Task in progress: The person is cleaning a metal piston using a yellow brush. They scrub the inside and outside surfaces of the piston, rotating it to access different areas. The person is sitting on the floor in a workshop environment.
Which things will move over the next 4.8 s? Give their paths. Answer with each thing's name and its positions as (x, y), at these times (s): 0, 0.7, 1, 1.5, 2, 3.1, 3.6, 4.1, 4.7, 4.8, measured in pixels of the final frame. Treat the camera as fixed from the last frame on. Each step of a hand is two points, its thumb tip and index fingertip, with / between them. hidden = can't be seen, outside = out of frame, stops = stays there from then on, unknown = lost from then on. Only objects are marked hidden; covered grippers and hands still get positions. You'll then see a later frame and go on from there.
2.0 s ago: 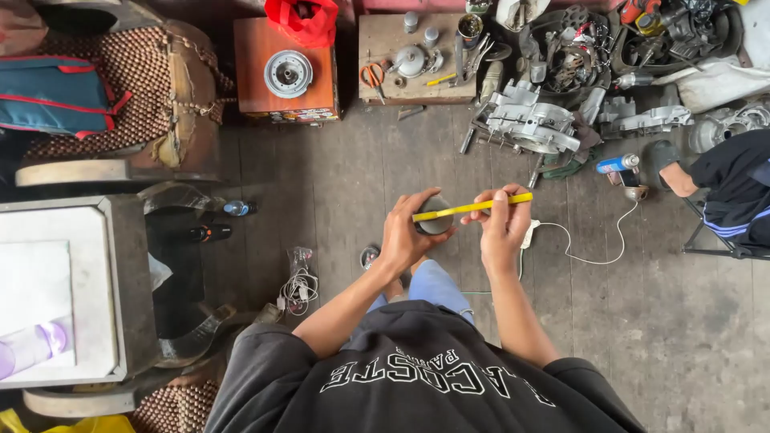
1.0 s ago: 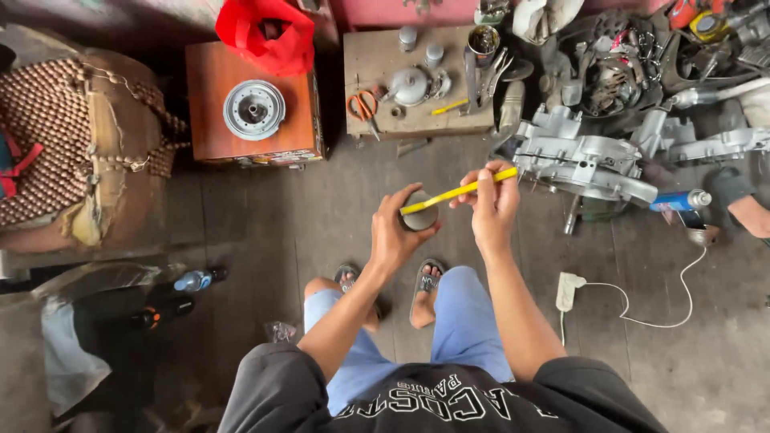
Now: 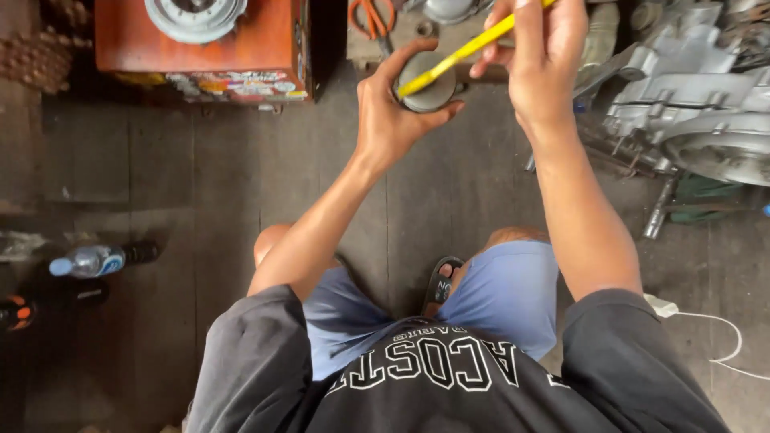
grey metal piston: (426, 82) (412, 120) (411, 110) (437, 108) (531, 73) (566, 96) (531, 55) (485, 1) outside outside
yellow brush: (476, 45) (498, 95) (500, 98) (529, 89) (650, 64) (653, 99) (632, 48) outside outside outside
left hand: (460, 103)/(435, 46) (441, 140)/(411, 90) (442, 131)/(413, 78) (462, 127)/(441, 76) (549, 106)/(552, 35) (572, 129)/(590, 66) (532, 98)/(550, 11) (498, 44)/outside (441, 4)/outside (444, 5)/outside
right hand: outside/(510, 3) (530, 66)/(532, 66) (532, 72)/(534, 64) (566, 64)/(565, 63) (710, 45)/(710, 39) (704, 86)/(705, 87) (696, 12)/(700, 21) outside outside outside

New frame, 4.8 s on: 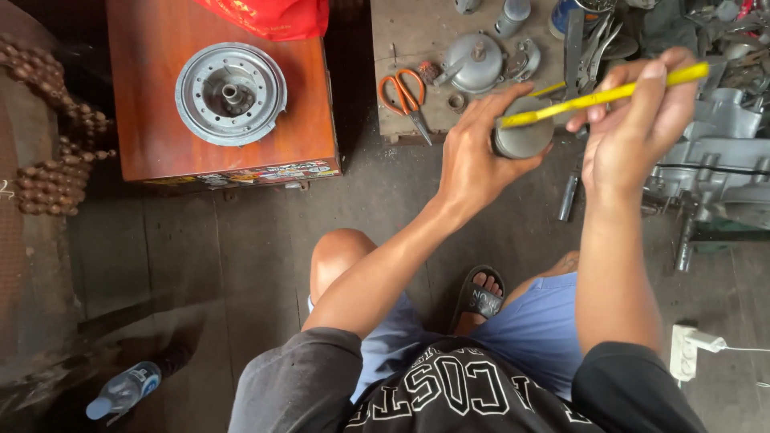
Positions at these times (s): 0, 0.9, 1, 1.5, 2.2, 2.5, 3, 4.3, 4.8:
grey metal piston: (523, 127) (535, 139) (535, 140) (539, 144) (542, 146) (541, 145) (537, 141) (540, 137) (539, 143)
yellow brush: (605, 96) (627, 118) (618, 119) (606, 122) (629, 115) (624, 114) (616, 112) (579, 122) (612, 117)
left hand: (546, 152)/(529, 86) (556, 161)/(549, 106) (557, 160)/(550, 106) (559, 165)/(558, 107) (565, 161)/(559, 114) (564, 160)/(556, 113) (560, 156)/(550, 110) (560, 158)/(548, 104) (562, 162)/(551, 110)
right hand: (654, 66)/(652, 63) (672, 92)/(677, 89) (661, 93)/(664, 90) (649, 96)/(650, 88) (666, 91)/(664, 86) (663, 92)/(663, 85) (658, 90)/(656, 84) (647, 90)/(623, 107) (658, 91)/(662, 88)

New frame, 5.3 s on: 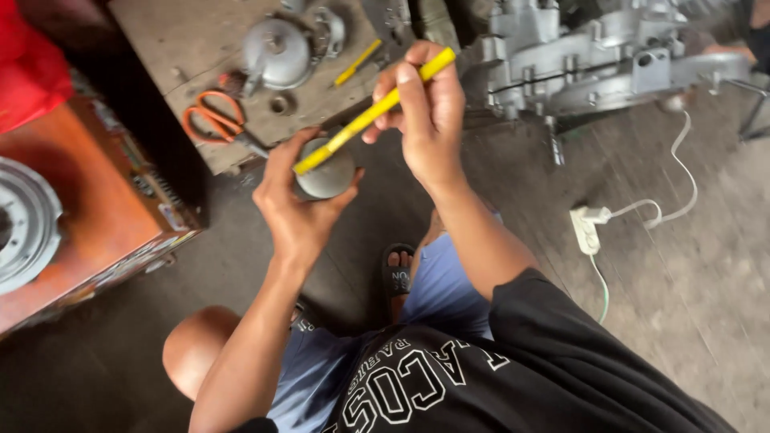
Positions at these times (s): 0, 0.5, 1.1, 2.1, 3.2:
grey metal piston: (324, 168) (323, 168) (316, 167) (317, 169) (329, 140)
yellow brush: (374, 113) (371, 108) (361, 121) (362, 125) (362, 105)
left hand: (360, 170)/(316, 133) (357, 167)/(315, 134) (350, 167)/(311, 131) (350, 169)/(312, 133) (361, 154)/(308, 107)
right hand: (403, 73)/(404, 65) (398, 69)/(398, 62) (378, 81)/(374, 79) (375, 85)/(374, 80) (397, 56)/(388, 77)

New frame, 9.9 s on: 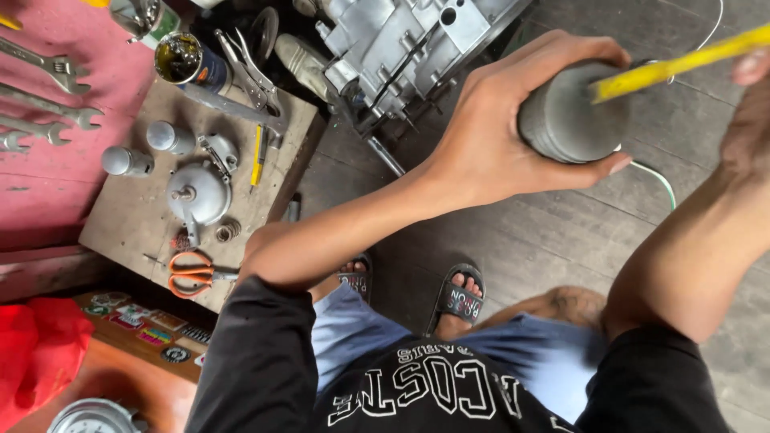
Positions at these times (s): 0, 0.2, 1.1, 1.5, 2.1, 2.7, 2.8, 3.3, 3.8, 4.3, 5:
grey metal piston: (577, 113) (506, 158) (488, 161) (498, 166) (496, 162) (496, 165) (493, 168) (488, 165) stops
yellow brush: hidden (632, 99) (576, 150) (586, 143) (583, 144) (585, 137) (580, 146) (578, 141) (592, 134) (591, 129) (575, 154)
left hand: (626, 158)/(620, 59) (550, 187)/(534, 112) (517, 183)/(507, 128) (519, 184)/(514, 137) (519, 180)/(515, 135) (519, 185)/(514, 138) (518, 185)/(513, 139) (511, 178)/(508, 136) (510, 181)/(506, 140) (509, 182)/(505, 140) (516, 189)/(500, 125)

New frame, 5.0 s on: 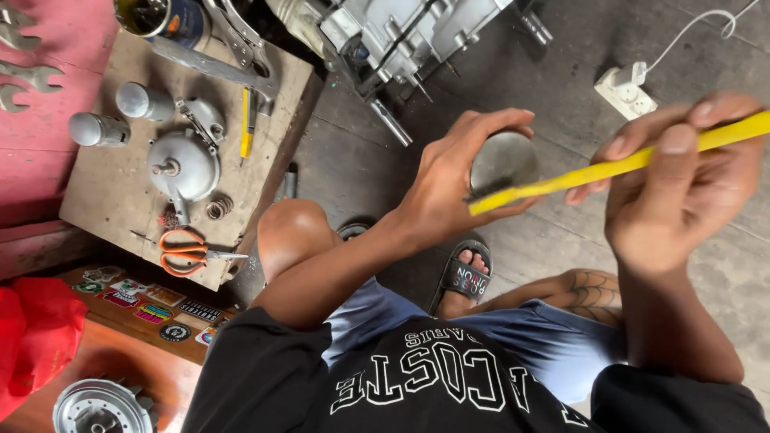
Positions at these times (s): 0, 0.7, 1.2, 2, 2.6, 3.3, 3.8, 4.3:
grey metal piston: (503, 167) (498, 169) (500, 171) (513, 184) (522, 205) (490, 167) (474, 216) (471, 178)
yellow brush: (623, 165) (625, 168) (624, 175) (613, 182) (633, 175) (610, 159) (593, 147) (545, 204)
left hand: (541, 198)/(528, 121) (533, 194)/(519, 131) (526, 211)/(519, 134) (528, 216)/(532, 151) (548, 211)/(544, 168) (536, 197)/(530, 140) (476, 173)/(502, 163) (464, 130)/(488, 129)
right hand: (696, 125)/(697, 116) (734, 135)/(696, 135) (690, 141)/(667, 160) (718, 151)/(663, 160) (731, 155)/(680, 164) (711, 134)/(668, 128) (658, 115)/(651, 108) (575, 219)/(556, 197)

